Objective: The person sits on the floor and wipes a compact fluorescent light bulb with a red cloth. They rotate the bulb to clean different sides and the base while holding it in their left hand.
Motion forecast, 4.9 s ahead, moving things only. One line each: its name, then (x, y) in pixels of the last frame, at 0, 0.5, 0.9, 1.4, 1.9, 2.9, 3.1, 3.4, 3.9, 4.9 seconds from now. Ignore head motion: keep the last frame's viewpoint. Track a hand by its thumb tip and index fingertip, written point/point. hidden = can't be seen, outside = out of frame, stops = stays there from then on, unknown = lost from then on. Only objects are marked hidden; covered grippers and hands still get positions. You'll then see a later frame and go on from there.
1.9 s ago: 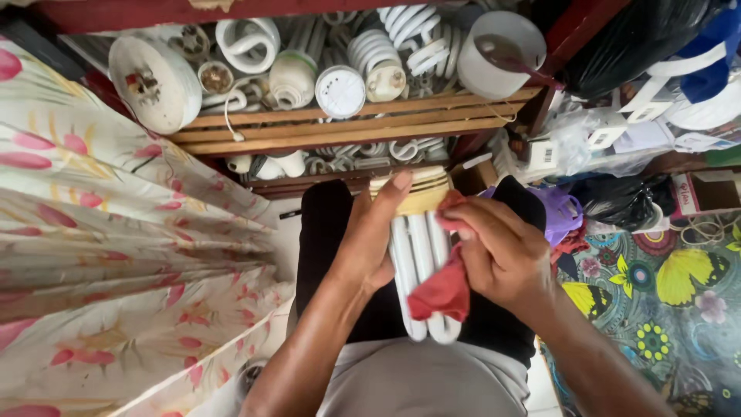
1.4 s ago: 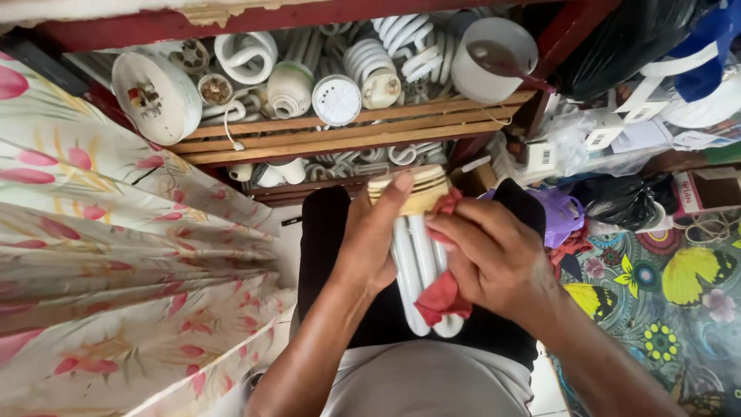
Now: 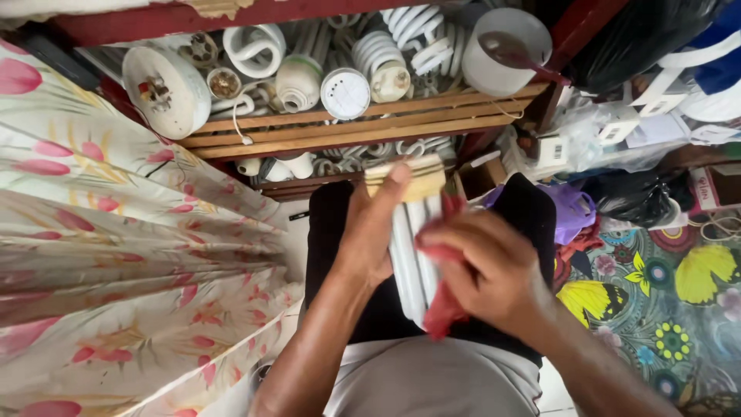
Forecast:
white U-tube fluorescent bulb with yellowed base: (417, 241) (423, 241) (417, 247) (428, 258) (409, 226) (407, 222) (418, 232) (424, 236) (428, 248) (427, 257)
red cloth: (446, 284) (480, 267) (453, 245) (461, 246) (441, 240) (454, 254) (449, 246) (453, 196) (456, 213) (473, 215)
left hand: (402, 171)/(418, 164) (386, 159)/(434, 172) (389, 163)/(423, 177) (402, 180)/(440, 189) (379, 150)/(417, 167) (370, 147)/(419, 173) (387, 154)/(435, 182) (411, 154)/(443, 180) (418, 170)/(432, 189) (401, 167)/(451, 194)
right hand: (437, 244)/(425, 239) (494, 235)/(490, 211) (441, 244)/(434, 233) (447, 244)/(446, 234) (433, 257)/(426, 251) (444, 273)/(440, 261) (440, 232)/(432, 227) (441, 183)/(442, 177) (449, 199)/(443, 195) (458, 203)/(458, 199)

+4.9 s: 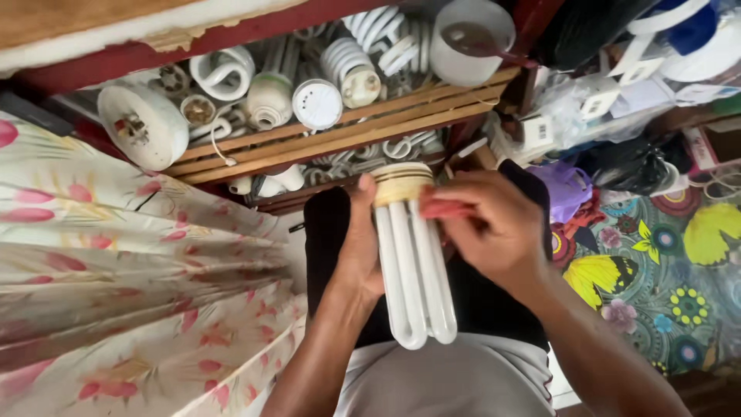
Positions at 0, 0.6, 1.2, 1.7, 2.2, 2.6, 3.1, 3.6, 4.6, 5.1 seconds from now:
white U-tube fluorescent bulb with yellowed base: (412, 255) (405, 251) (407, 243) (406, 249) (404, 260) (414, 259) (406, 257) (398, 240) (394, 217) (399, 209)
red cloth: (447, 210) (432, 218) (441, 210) (444, 243) (443, 214) (424, 198) (439, 204) (430, 223) (432, 243) (469, 228)
left hand: (375, 170)/(430, 190) (387, 174)/(424, 191) (377, 165)/(423, 186) (397, 172)/(423, 193) (378, 175)/(422, 197) (391, 172)/(422, 188) (370, 161)/(435, 184) (368, 171)/(419, 183) (358, 159)/(402, 171) (355, 167)/(389, 176)
right hand: (432, 199)/(431, 196) (423, 211)/(416, 207) (428, 207)/(425, 197) (436, 233)/(424, 226) (430, 207)/(428, 200) (406, 199)/(397, 201) (429, 191)/(427, 191) (423, 251)/(419, 236) (422, 235)/(413, 234) (493, 199)/(486, 200)

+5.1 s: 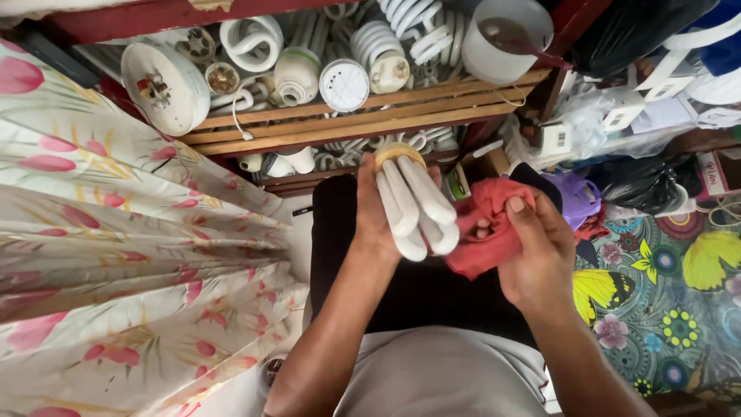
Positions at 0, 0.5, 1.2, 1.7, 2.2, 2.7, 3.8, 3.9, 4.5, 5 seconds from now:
white U-tube fluorescent bulb with yellowed base: (413, 200) (412, 196) (407, 188) (400, 189) (393, 186) (391, 184) (405, 195) (402, 191) stops
red cloth: (486, 226) (485, 226) (442, 227) (429, 238) (429, 236) (425, 238) (423, 254) (421, 248) (420, 248) (426, 253)
left hand: (373, 154)/(407, 166) (371, 152)/(403, 163) (361, 153)/(392, 153) (353, 150)/(384, 156) (346, 140)/(372, 154) (347, 132)/(371, 147) (372, 132)/(372, 144) (371, 136)/(368, 150) (378, 131)/(369, 141) (369, 136)/(367, 138)
right hand: (514, 199)/(507, 200) (498, 202)/(494, 192) (444, 230)/(441, 199) (448, 225)/(441, 216) (457, 228)/(450, 217) (462, 227)/(450, 222) (443, 257)/(452, 255) (438, 257)/(446, 255) (436, 254)/(446, 255) (446, 258)/(441, 254)

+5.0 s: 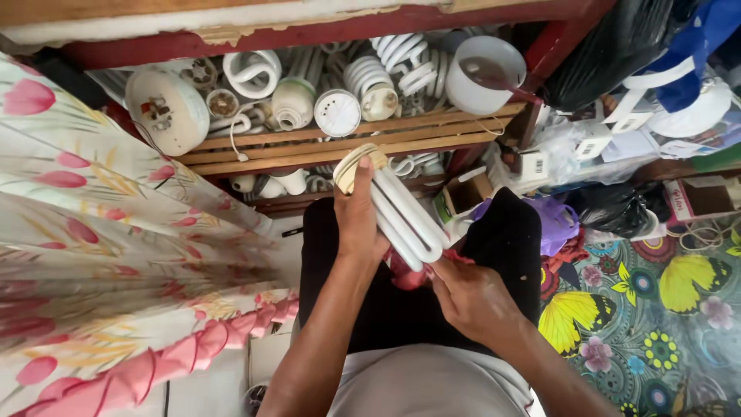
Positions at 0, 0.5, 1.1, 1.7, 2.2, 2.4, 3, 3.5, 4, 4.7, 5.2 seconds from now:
white U-tube fluorescent bulb with yellowed base: (391, 207) (391, 205) (390, 207) (400, 208) (392, 201) (402, 204) (388, 196) (391, 194) (395, 193) (374, 187) (377, 187)
red cloth: (417, 270) (426, 260) (430, 268) (408, 278) (422, 302) (420, 294) (406, 281) (406, 271) (400, 291) (420, 250) (421, 252)
left hand: (365, 159)/(362, 160) (342, 164)/(371, 159) (327, 171)/(376, 169) (334, 173)/(400, 167) (338, 159)/(398, 158) (352, 165)/(408, 164) (366, 157)/(394, 164) (372, 158)/(399, 168) (368, 163)/(410, 168) (357, 141)/(372, 156) (373, 140)/(373, 157)
right hand: (436, 275)/(431, 271) (449, 270)/(439, 248) (446, 272)/(445, 248) (430, 286)/(435, 277) (439, 293)/(430, 253) (428, 285)/(426, 299) (414, 275)/(412, 286) (413, 267)/(413, 262) (394, 281)/(388, 256) (429, 270)/(416, 245) (443, 256)/(429, 228)

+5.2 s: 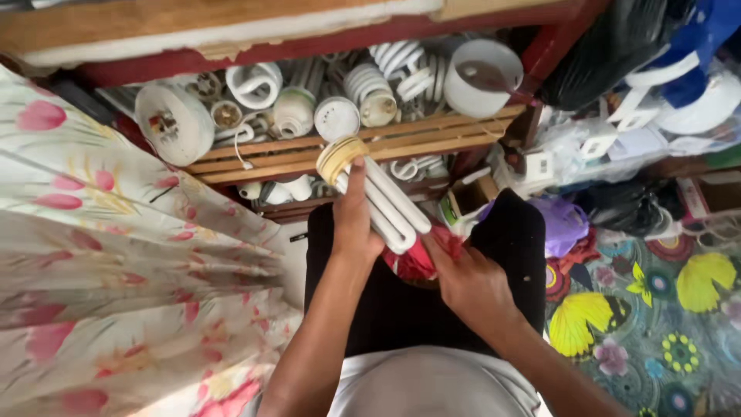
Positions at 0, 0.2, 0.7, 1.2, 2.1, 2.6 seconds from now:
white U-tube fluorescent bulb with yellowed base: (373, 193) (378, 195) (363, 185) (374, 194) (388, 222) (401, 220)
red cloth: (419, 256) (415, 257) (428, 250) (446, 242) (435, 239) (444, 268)
left hand: (366, 148)/(368, 164) (370, 151)/(376, 169) (329, 142)/(356, 149) (344, 153)/(381, 157) (373, 188)/(396, 190) (381, 182)/(401, 182)
right hand: (441, 260)/(425, 232) (419, 255)/(417, 233) (459, 254)/(455, 227) (488, 271)/(463, 230) (425, 269)/(414, 234) (432, 265)/(429, 239)

